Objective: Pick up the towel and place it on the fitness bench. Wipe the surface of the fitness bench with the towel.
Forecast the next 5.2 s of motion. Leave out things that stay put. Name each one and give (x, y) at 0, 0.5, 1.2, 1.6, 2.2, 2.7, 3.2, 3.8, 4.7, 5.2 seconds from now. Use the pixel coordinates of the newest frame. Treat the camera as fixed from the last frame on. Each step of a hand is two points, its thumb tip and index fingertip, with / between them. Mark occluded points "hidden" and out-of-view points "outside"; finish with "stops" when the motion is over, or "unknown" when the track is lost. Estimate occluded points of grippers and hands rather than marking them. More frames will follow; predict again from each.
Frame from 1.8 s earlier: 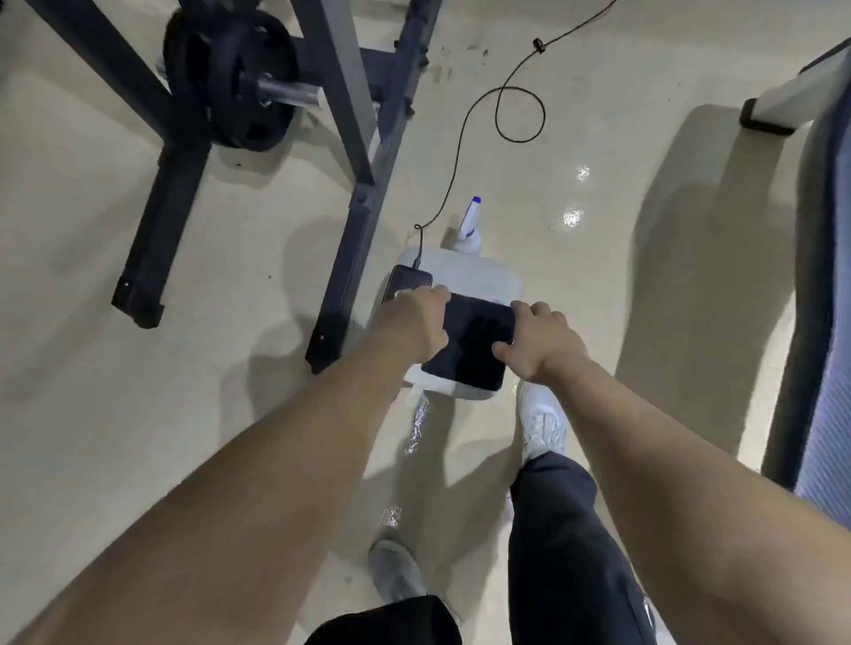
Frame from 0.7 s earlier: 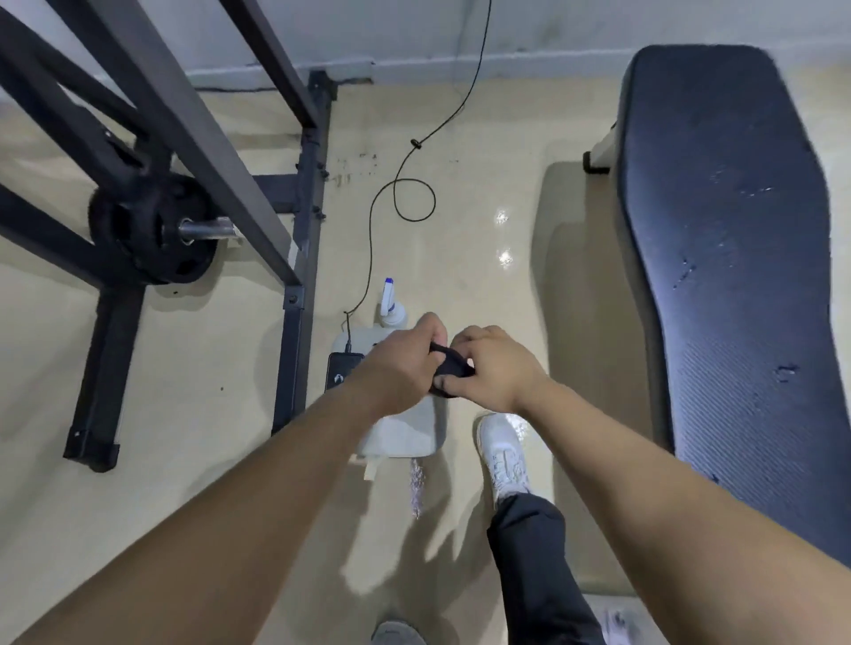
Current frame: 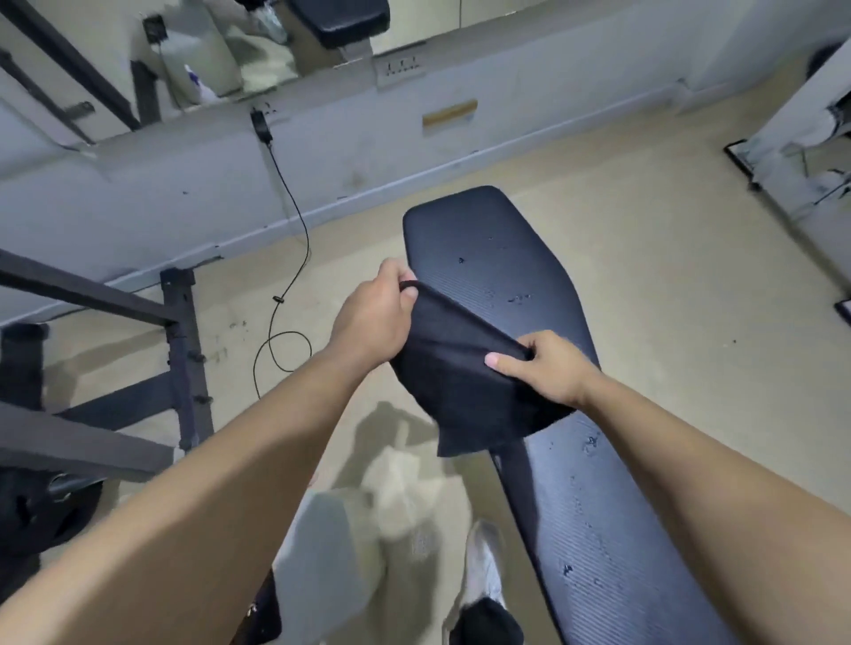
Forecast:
black towel: (465, 376) (512, 240) (504, 322) (488, 291) (474, 222) (485, 313) (473, 289) (466, 219) (515, 364) (509, 294)
left hand: (408, 286)/(409, 286) (457, 227)/(462, 232) (483, 338)/(480, 313) (474, 291)/(463, 265) (464, 219)/(458, 200) (472, 329)/(460, 303) (461, 293)/(445, 270) (459, 211)/(450, 192) (498, 364)/(494, 362) (495, 303)/(487, 312)
right hand: (486, 358)/(512, 376) (540, 259)/(563, 275) (513, 337)/(525, 309) (493, 290)/(503, 268) (476, 219)/(483, 200) (492, 323)/(501, 298) (472, 281)/(474, 259) (473, 210)/(477, 190) (526, 366)/(531, 365) (522, 304)/(525, 308)

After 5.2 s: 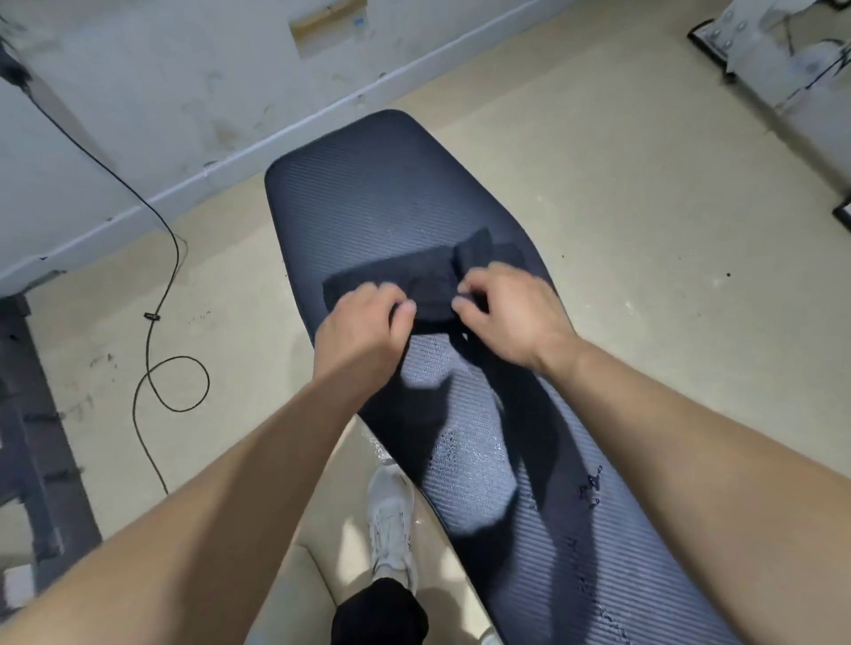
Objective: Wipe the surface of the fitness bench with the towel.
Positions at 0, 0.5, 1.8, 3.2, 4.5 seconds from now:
black towel: (432, 283) (414, 274) (546, 506) (405, 217) outside
left hand: (409, 303)/(401, 317) (400, 292)/(376, 260) (536, 545)/(500, 489) (398, 233)/(374, 198) outside
right hand: (454, 298)/(462, 302) (418, 288)/(431, 248) (559, 519)/(563, 462) (415, 222)/(423, 185) outside

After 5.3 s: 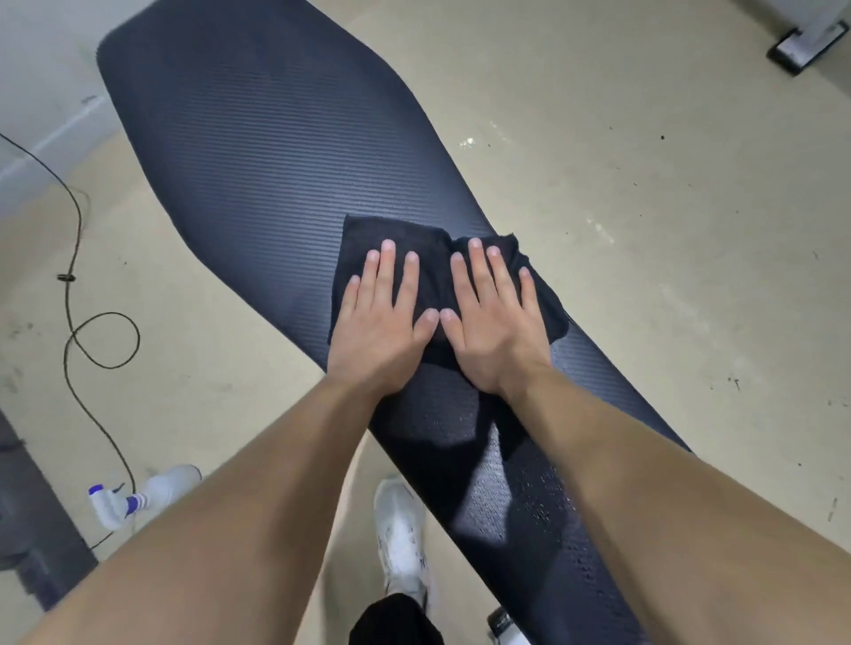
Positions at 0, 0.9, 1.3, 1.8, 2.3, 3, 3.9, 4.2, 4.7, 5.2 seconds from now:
black towel: (443, 290) (616, 560) outside (656, 625) (531, 364) (659, 572) outside outside outside outside
left hand: (429, 310)/(406, 256) (606, 590)/(564, 523) outside outside/(620, 588) (524, 384)/(515, 327) (648, 609)/(617, 536) outside outside outside outside
right hand: (450, 308)/(466, 255) (629, 588)/(628, 517) outside outside/(661, 585) (537, 381)/(549, 328) (675, 606)/(673, 534) outside outside/(847, 641) outside outside

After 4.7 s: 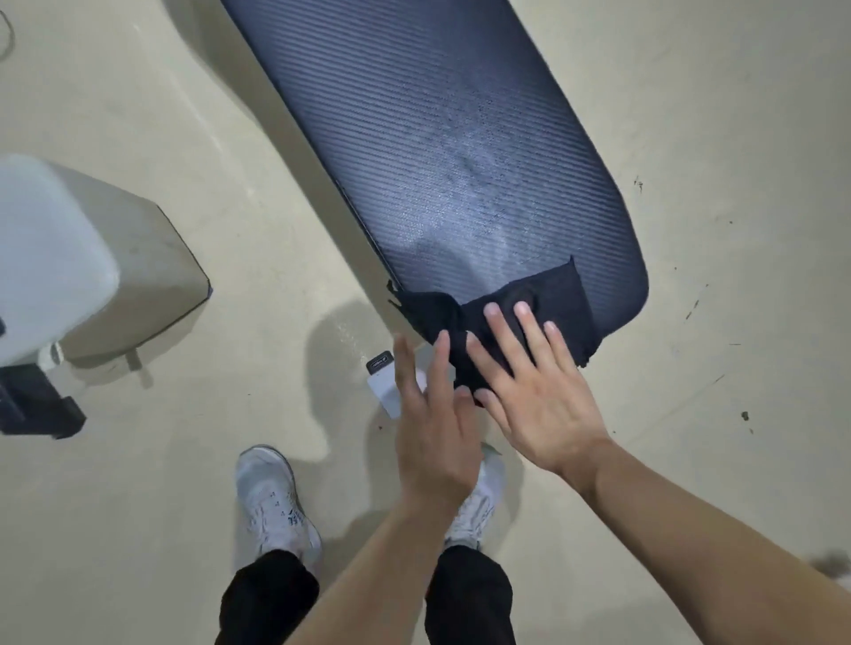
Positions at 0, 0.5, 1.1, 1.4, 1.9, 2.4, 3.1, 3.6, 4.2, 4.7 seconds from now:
black towel: (505, 323) (437, 264) (391, 192) (426, 260) (339, 84) outside (316, 54) outside outside outside
left hand: (461, 381)/(436, 329) (367, 267)/(417, 255) (335, 227)/(371, 221) (393, 292)/(392, 271) (296, 127)/(333, 135) outside (291, 106)/(325, 118) outside outside outside
right hand: (481, 390)/(475, 330) (430, 330)/(392, 258) (363, 232)/(357, 160) (409, 299)/(394, 237) (306, 128)/(282, 68) outside (277, 83)/(254, 16) outside outside outside

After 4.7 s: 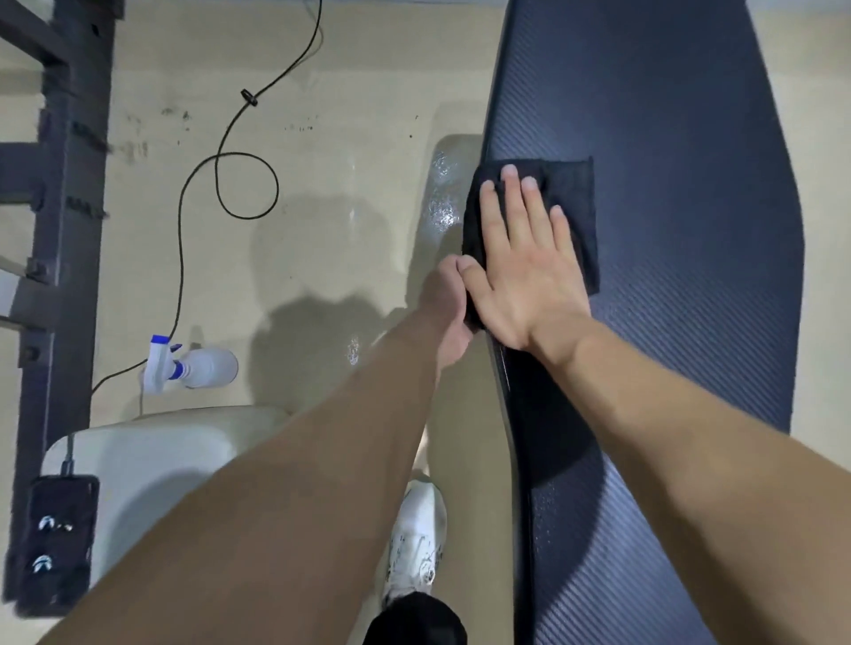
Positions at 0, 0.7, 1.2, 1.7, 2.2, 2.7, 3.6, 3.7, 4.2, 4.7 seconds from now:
black towel: (528, 235) (554, 368) (522, 171) outside (513, 96) outside outside outside outside outside
left hand: (471, 279)/(491, 274) (491, 392)/(516, 388) (476, 200)/(495, 202) (496, 17)/(519, 5) (483, 131)/(503, 149) (493, 36)/(520, 33) outside outside outside outside
right hand: (473, 255)/(496, 182) (509, 391)/(531, 320) (478, 187)/(489, 118) outside (467, 125)/(481, 104) outside/(512, 1) outside outside outside outside

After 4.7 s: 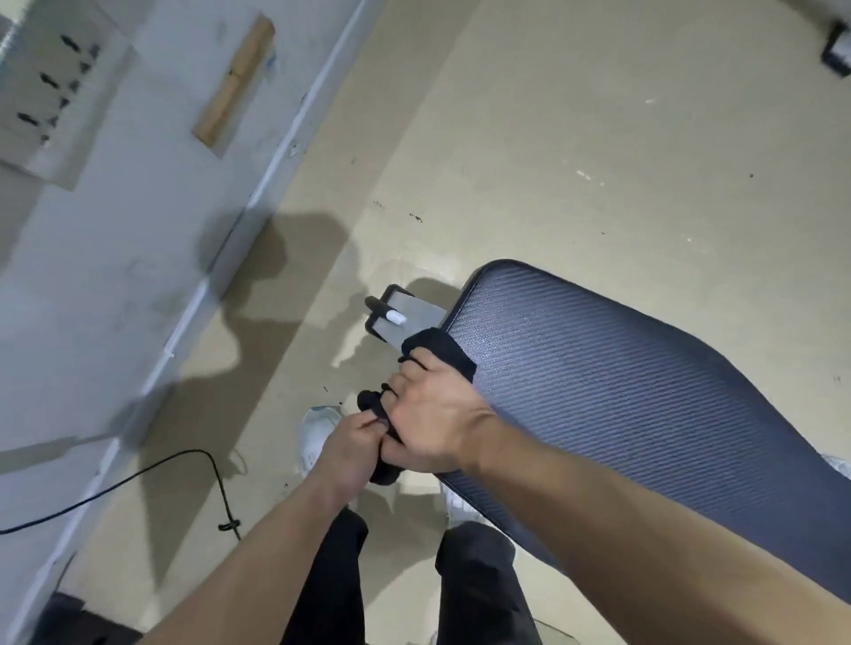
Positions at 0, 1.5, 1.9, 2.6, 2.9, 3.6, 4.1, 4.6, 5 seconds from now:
black towel: (415, 399) (540, 269) (639, 316) (770, 404) (703, 375) (817, 482) (792, 461) (850, 517) outside
left hand: (385, 430)/(381, 444) (509, 250)/(489, 255) (616, 298)/(609, 302) (755, 379)/(731, 391) (703, 336)/(694, 352) (813, 446)/(801, 458) (768, 403)/(747, 407) (804, 456)/(811, 456) outside
right hand: (384, 435)/(409, 414) (519, 271)/(535, 268) (628, 315)/(634, 328) (772, 404)/(789, 409) (688, 349)/(713, 380) (800, 446)/(831, 489) (786, 427)/(807, 474) (847, 481)/outside outside

